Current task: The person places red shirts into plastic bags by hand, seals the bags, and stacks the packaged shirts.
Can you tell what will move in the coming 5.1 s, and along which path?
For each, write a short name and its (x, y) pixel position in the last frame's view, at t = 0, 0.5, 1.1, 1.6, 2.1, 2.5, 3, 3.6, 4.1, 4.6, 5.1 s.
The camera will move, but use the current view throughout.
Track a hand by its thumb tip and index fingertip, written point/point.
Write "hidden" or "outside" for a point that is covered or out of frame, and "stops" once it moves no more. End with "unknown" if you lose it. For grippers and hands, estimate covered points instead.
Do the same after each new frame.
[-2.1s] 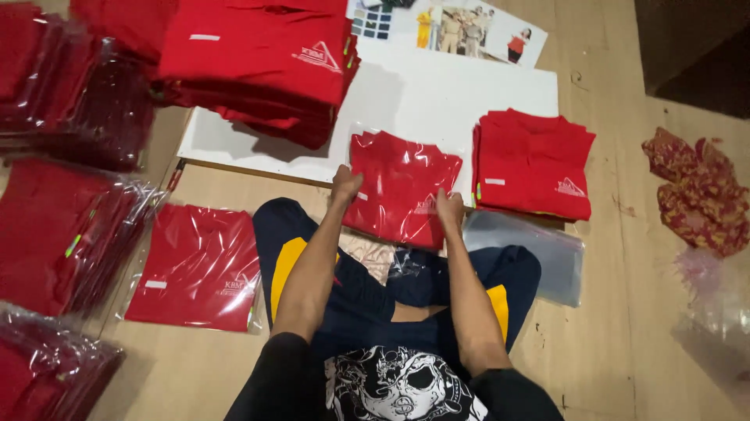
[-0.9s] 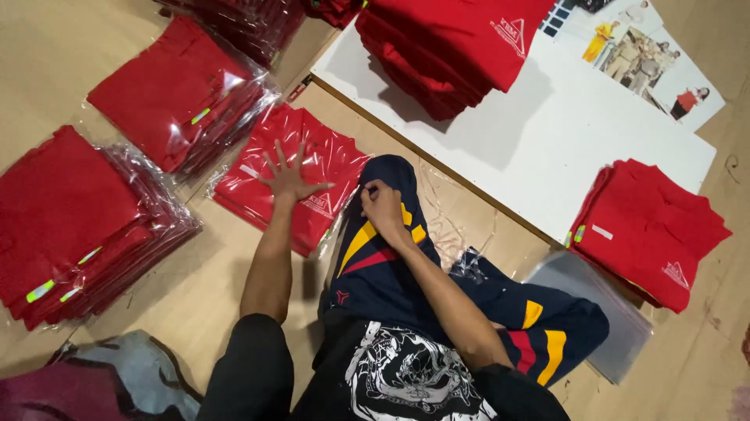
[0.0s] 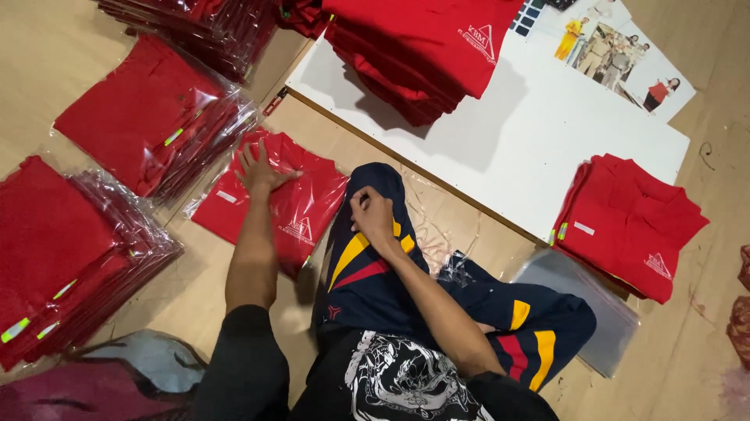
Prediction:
red polo shirt in plastic bag: (272, 199) (267, 206) (289, 202) (305, 208) stops
clear plastic bag: hidden hidden hidden hidden (586, 304) (591, 303) (592, 301) (594, 305) (578, 290) (526, 240) (471, 195)
stack of clear plastic bags: (577, 304) (577, 304) (577, 304) (577, 304) (577, 304) (577, 304) (577, 304) (577, 304) (585, 297) (543, 259) (531, 252)
left hand: (300, 175)/(262, 141) (289, 168)/(259, 139) (347, 186)/(333, 159) (347, 162)/(342, 146) (504, 272)/(504, 260) (513, 273)/(512, 268) (519, 269)/(517, 267) (532, 269)/(521, 264) (520, 242)/(521, 249) (470, 196)/(472, 200) (412, 145)/(414, 144)
right hand: (356, 201)/(353, 201) (363, 204)/(358, 200) (429, 226)/(438, 208) (506, 248)/(510, 245) (546, 267)/(549, 261) (558, 267)/(562, 260) (562, 268)/(563, 263) (558, 269)/(558, 266) (561, 269)/(565, 268) (567, 269)/(569, 268) (507, 258)/(514, 247)

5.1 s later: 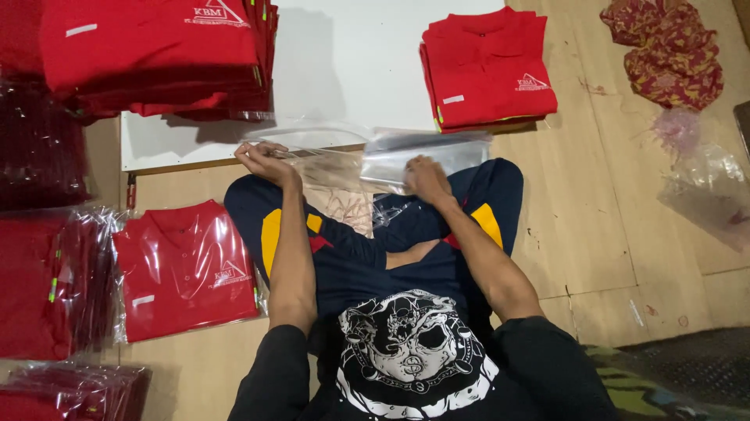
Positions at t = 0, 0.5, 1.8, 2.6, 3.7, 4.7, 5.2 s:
clear plastic bag: (322, 154) (321, 136) (332, 68) (333, 106) (341, 99) (351, 95) (343, 99)
stack of clear plastic bags: (425, 161) (432, 158) (476, 159) stops
left hand: (243, 146)/(246, 143) (292, 98)/(277, 101) (321, 100)/(306, 89) (303, 161)/(303, 157) (326, 147)/(320, 141) (353, 158)/(351, 147) (350, 135)/(355, 127)
right hand: (408, 180)/(408, 167) (376, 189)/(367, 179) (397, 103)/(404, 81) (397, 134)/(399, 130) (375, 157)/(378, 146) (372, 140)/(375, 142) (366, 141)/(367, 125)

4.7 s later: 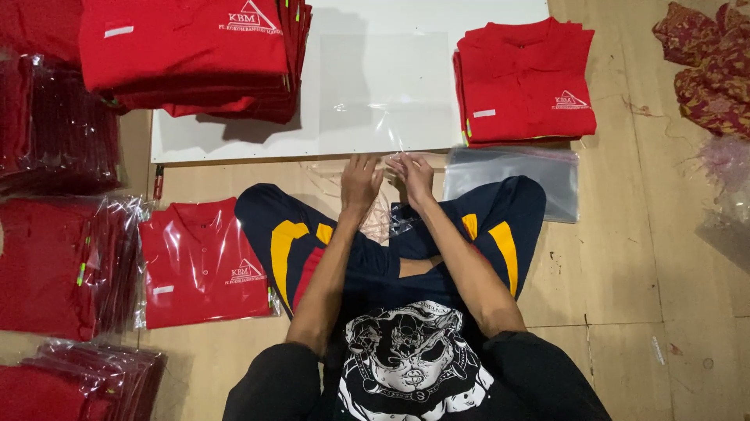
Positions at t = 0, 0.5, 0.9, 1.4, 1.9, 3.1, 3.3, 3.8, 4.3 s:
clear plastic bag: (384, 108) (376, 111) (375, 112) (378, 113) (376, 111) (424, 165) (411, 183) (425, 184) (421, 195)
left hand: (382, 170)/(381, 159) (381, 146)/(386, 139) (391, 158)/(393, 145) (375, 122)/(376, 115) (400, 141)/(401, 131) (441, 188)/(438, 162) (433, 166)/(429, 140) (443, 176)/(446, 165) (424, 156)/(419, 137)
right hand: (402, 153)/(405, 154) (396, 154)/(398, 138) (393, 144)/(405, 138) (406, 163)/(401, 173) (403, 159)/(403, 144) (381, 164)/(390, 143) (385, 162)/(380, 136) (383, 163)/(382, 132) (383, 156)/(375, 126)

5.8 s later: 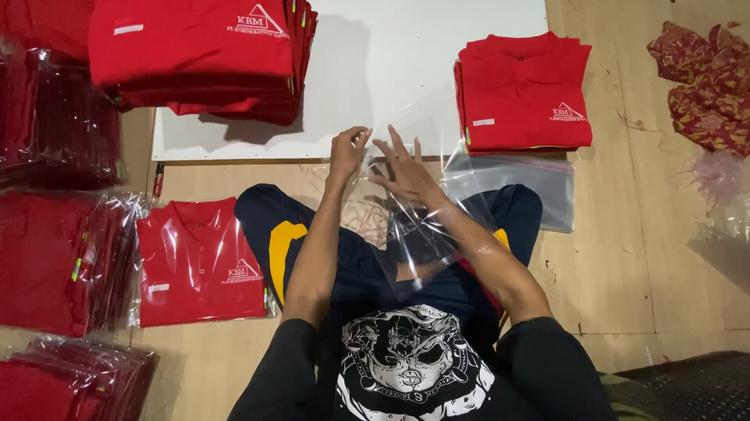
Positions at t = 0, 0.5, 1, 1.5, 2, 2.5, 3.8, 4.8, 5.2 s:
clear plastic bag: (422, 193) (421, 199) (408, 190) (404, 183) (410, 187) (416, 191) (388, 112) (413, 104) (395, 109)
left hand: (369, 133)/(366, 132) (367, 133)/(367, 133) (387, 142)/(385, 115) (399, 149)/(401, 146) (404, 157)/(404, 155) (412, 158)/(413, 155) (416, 175)/(411, 123) (384, 166)/(398, 132) (390, 162)/(404, 135)
right hand: (368, 178)/(375, 142) (375, 182)/(374, 161) (382, 177)/(379, 147) (377, 163)/(372, 138) (376, 153)/(373, 141) (370, 159)/(369, 144) (388, 159)/(391, 129) (382, 161)/(382, 132) (381, 158)/(385, 128)

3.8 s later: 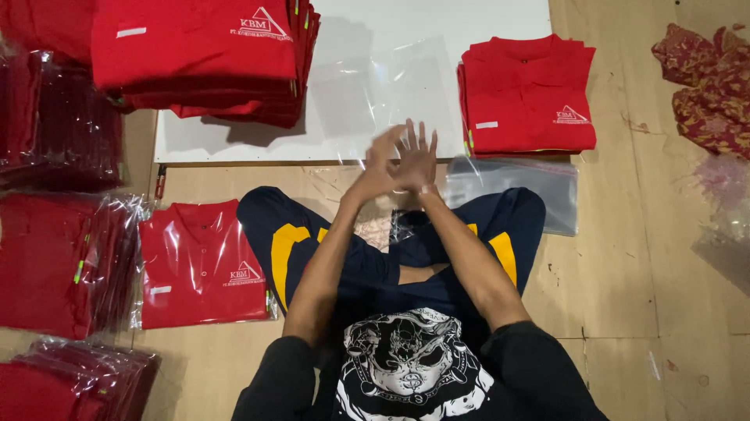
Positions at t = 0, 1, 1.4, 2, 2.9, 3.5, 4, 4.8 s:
clear plastic bag: (387, 115) (412, 107) (394, 111) (392, 114) (390, 109) (372, 73) stops
folded red polo shirt: (527, 95) (527, 95) (527, 95) (527, 95) (527, 95) (536, 93) (522, 104) (497, 125)
left hand: (415, 176)/(410, 125) (384, 167)/(397, 133) (389, 163)/(404, 136) (380, 163)/(398, 135) (373, 183)/(385, 147) (472, 150)/(465, 151) (471, 133)/(458, 134) (442, 119)/(430, 123)
right hand: (388, 159)/(391, 130) (381, 162)/(382, 133) (381, 159)/(385, 129) (384, 161)/(393, 136) (473, 167)/(468, 169) (524, 142)/(522, 153) (534, 138)/(534, 152) (522, 145)/(530, 147)

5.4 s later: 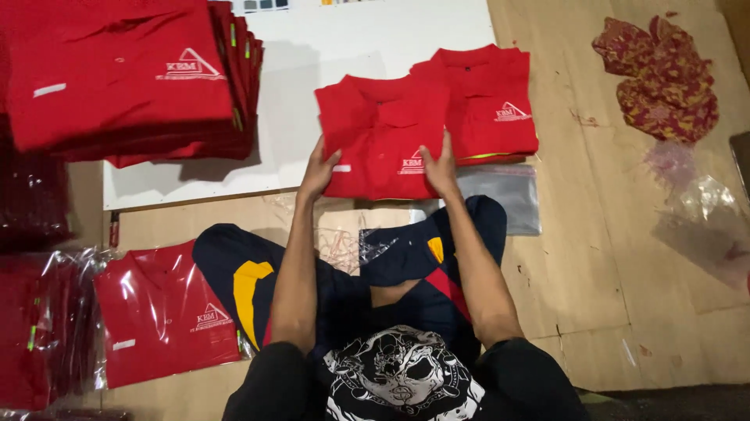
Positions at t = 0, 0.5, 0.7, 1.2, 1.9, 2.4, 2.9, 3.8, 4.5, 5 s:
folded red polo shirt: (382, 138) (336, 161) (338, 167) (338, 174) (335, 175) (337, 175) (339, 165) (341, 185) (355, 181) (362, 179)
left hand: (340, 153)/(334, 132) (297, 170)/(292, 176) (295, 160)/(288, 162) (285, 152)/(281, 151) (284, 142)/(282, 140) (287, 141)/(280, 134) (305, 174)/(289, 175) (311, 183)/(299, 176) (363, 199)/(354, 175) (336, 210)/(330, 186)
right hand: (420, 148)/(444, 133) (389, 152)/(395, 153) (390, 146)/(397, 142) (394, 135)/(397, 130) (397, 134)/(399, 126) (391, 131)/(395, 126) (392, 166)/(404, 165) (381, 182)/(396, 167) (344, 165)/(358, 171) (365, 171)/(374, 172)

